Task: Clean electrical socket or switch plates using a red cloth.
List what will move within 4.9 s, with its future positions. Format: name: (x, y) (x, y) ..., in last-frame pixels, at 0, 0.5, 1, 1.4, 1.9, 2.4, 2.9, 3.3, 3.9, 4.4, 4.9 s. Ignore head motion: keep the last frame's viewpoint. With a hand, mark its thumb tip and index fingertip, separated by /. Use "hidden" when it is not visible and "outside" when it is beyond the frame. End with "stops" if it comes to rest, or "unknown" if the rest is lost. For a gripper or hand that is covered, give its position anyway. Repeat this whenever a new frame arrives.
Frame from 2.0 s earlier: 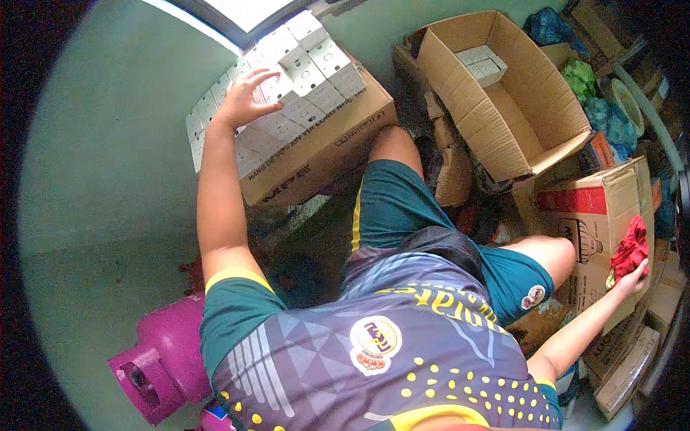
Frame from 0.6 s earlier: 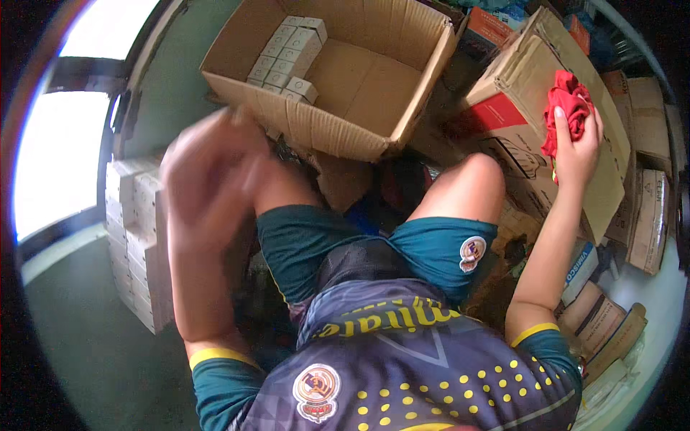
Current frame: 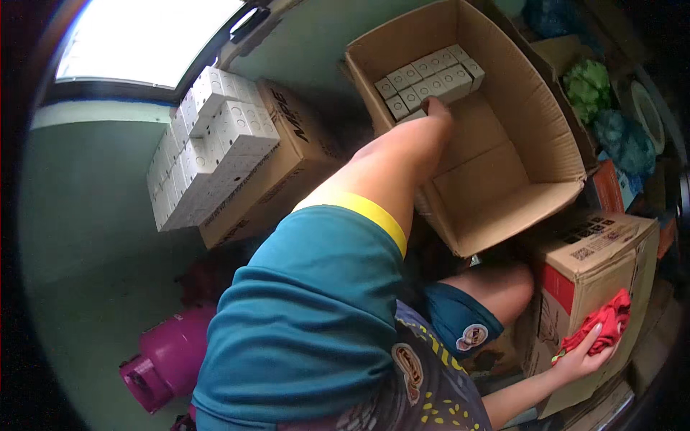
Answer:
red cloth: (599, 325) (590, 290) (484, 344) (428, 410) outside outside (359, 397) (421, 402) (335, 415) (444, 391) (352, 394)
white socket box: (399, 100) (387, 76) (445, 321) (349, 343) (399, 342) (423, 344) (328, 335) (367, 384) (350, 355) (383, 357) (353, 334)
left hand: (436, 127)/(435, 116) (406, 91)/(396, 79) (409, 355)/(447, 361) (276, 395)/(322, 357) (323, 360)/(385, 351) (349, 373)/(406, 351) (269, 382)/(305, 363) outside/(360, 421) (314, 399)/(364, 360) (310, 349)/(358, 352) (324, 336)/(361, 342)
right hand: (603, 326)/(618, 327) (586, 294)/(610, 286) (493, 382)/(544, 310) (402, 422)/outside outside outside (325, 409)/(422, 402) outside/(521, 398) (323, 403)/(326, 409) (442, 410)/(492, 400) (347, 391)/(365, 386)

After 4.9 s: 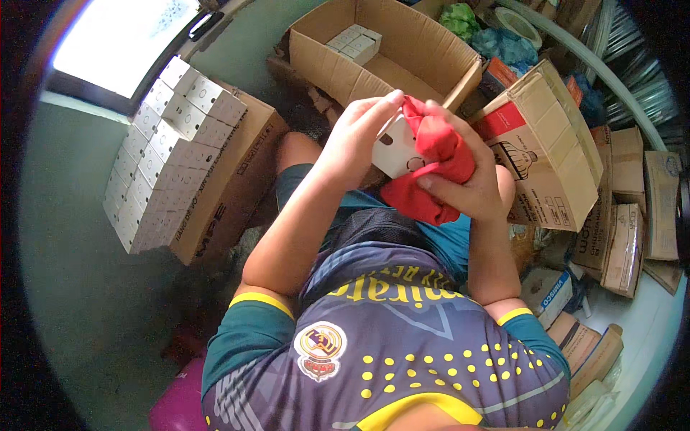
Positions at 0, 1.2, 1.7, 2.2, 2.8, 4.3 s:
red cloth: (436, 162) (481, 115) (466, 126) (461, 123) (468, 105) (595, 130)
white socket box: (397, 149) (432, 161) hidden hidden (471, 156) (162, 99)
left hand: (389, 90)/(410, 109) (451, 131)/(447, 125) (450, 123)/(454, 133) (462, 155)/(455, 141) (460, 136)/(467, 130) (194, 108)/(184, 76)
right hand: (430, 170)/(438, 112) (490, 115)/(496, 100) (475, 131)/(481, 111) (470, 132)/(476, 117) (520, 122)/(493, 92) (641, 127)/(638, 121)

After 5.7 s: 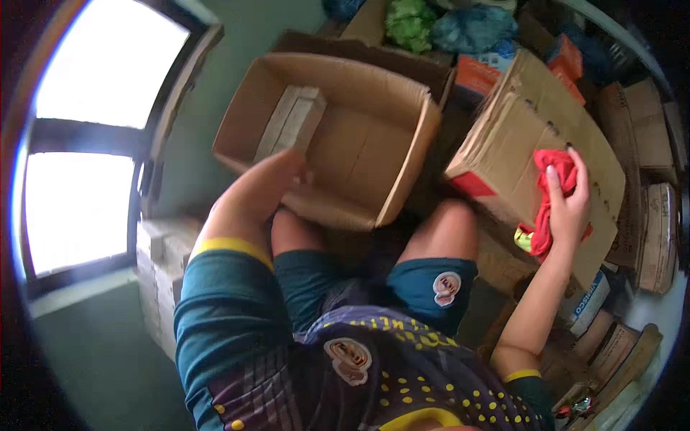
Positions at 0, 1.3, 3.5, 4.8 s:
red cloth: (550, 196) (398, 271) (330, 304) (413, 277)
white socket box: hidden (336, 263) (317, 260) (358, 281)
left hand: (307, 183)/(304, 172) (351, 297)/(324, 240) (328, 293)/(349, 265) (331, 283)/(354, 247)
right hand: (558, 172)/(576, 156) (410, 276)/(418, 216) (336, 329)/(349, 292) (421, 322)/(451, 263)

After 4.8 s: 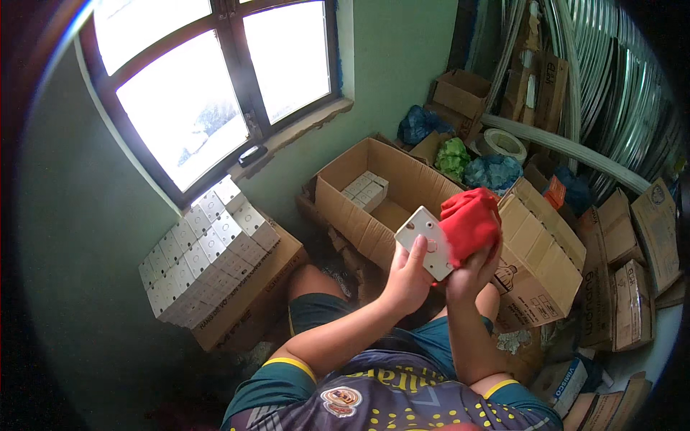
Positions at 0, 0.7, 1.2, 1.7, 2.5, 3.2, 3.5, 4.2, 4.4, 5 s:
red cloth: (470, 223) (445, 240) (451, 246) (465, 246) (438, 229) (410, 235) (434, 233) (383, 225) (400, 229) (438, 262)
white socket box: (427, 242) (407, 227) (417, 236) (429, 246) (403, 234) (389, 245) (403, 226) (403, 258) (403, 267) (402, 295)
left hand: (414, 236)/(426, 222) (423, 243)/(423, 223) (418, 246)/(424, 227) (427, 249)/(430, 232) (423, 248)/(413, 217) (406, 247)/(416, 233) (417, 235)/(419, 214) (420, 264)/(409, 231) (407, 250)/(406, 229) (408, 267)/(414, 250)
right hand: (480, 243)/(485, 220) (462, 257)/(491, 221) (487, 256)/(481, 228) (514, 257)/(487, 232) (458, 250)/(479, 223) (433, 256)/(435, 234) (459, 231)/(449, 232) (437, 246)/(437, 203) (419, 255)/(442, 207) (472, 238)/(468, 249)

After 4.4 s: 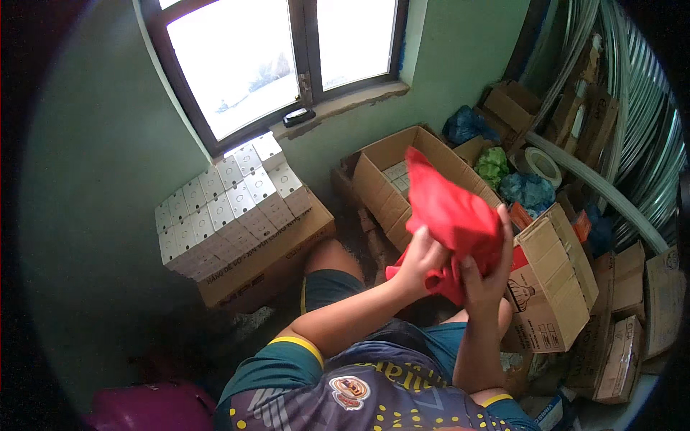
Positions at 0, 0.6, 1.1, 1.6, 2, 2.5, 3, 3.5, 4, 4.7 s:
red cloth: (455, 224) (478, 266) (445, 285) (492, 255) (470, 250) (448, 285) (483, 263) (478, 279) (476, 267) (453, 272)
white socket box: (447, 263) (441, 291) (470, 247) (454, 275) (454, 241) (438, 257) (456, 233) (467, 282) (464, 262) (441, 256)
left hand: (454, 248)/(456, 226) (455, 265)/(460, 248) (450, 243)/(463, 231) (458, 266)/(465, 240) (455, 255)/(451, 238) (445, 268)/(442, 238) (451, 243)/(457, 231) (466, 283)/(471, 256) (470, 274)/(473, 252) (444, 267)/(455, 218)
right hand: (470, 255)/(498, 212) (518, 251)/(508, 260) (464, 267)/(497, 221) (510, 257)/(540, 242) (460, 264)/(503, 234) (448, 286)/(458, 263) (502, 254)/(512, 241) (483, 272)/(491, 258) (481, 279)/(507, 227) (469, 257)/(472, 237)

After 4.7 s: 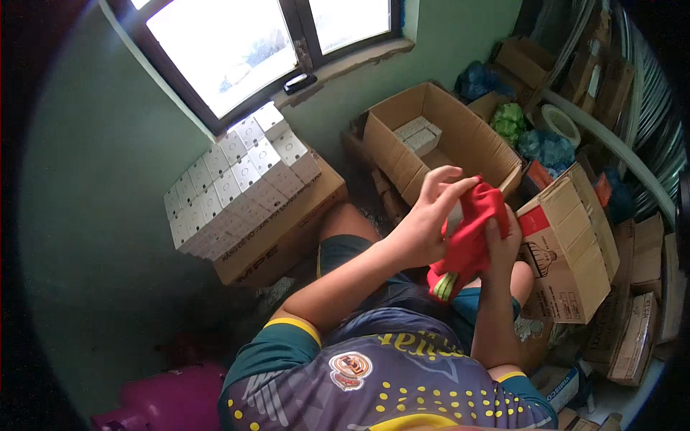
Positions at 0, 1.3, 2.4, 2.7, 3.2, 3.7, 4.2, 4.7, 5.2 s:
red cloth: (470, 235) (570, 235) (573, 242) (569, 238) (566, 239) (573, 236) (579, 227) (578, 221) (575, 215)
white socket box: (454, 219) (288, 139) (300, 134) (306, 131) (306, 131) hidden hidden hidden hidden
white socket box: hidden hidden hidden hidden hidden hidden (434, 144) (453, 144) (493, 135)
left hand: (460, 230)/(469, 175) (300, 153)/(286, 119) (351, 197)/(364, 140) (512, 369)/(538, 362) (464, 349)/(607, 343) (512, 161)/(513, 157) (437, 150)/(429, 131) (452, 146)/(450, 134) (486, 146)/(482, 119)
right hand: (486, 218)/(489, 197) (586, 223)/(595, 225) (589, 226)/(594, 228) (590, 227)/(594, 228) (591, 232)/(593, 231) (584, 222)/(605, 219) (586, 216)/(594, 218) (581, 210)/(598, 208) (592, 213)/(586, 201)

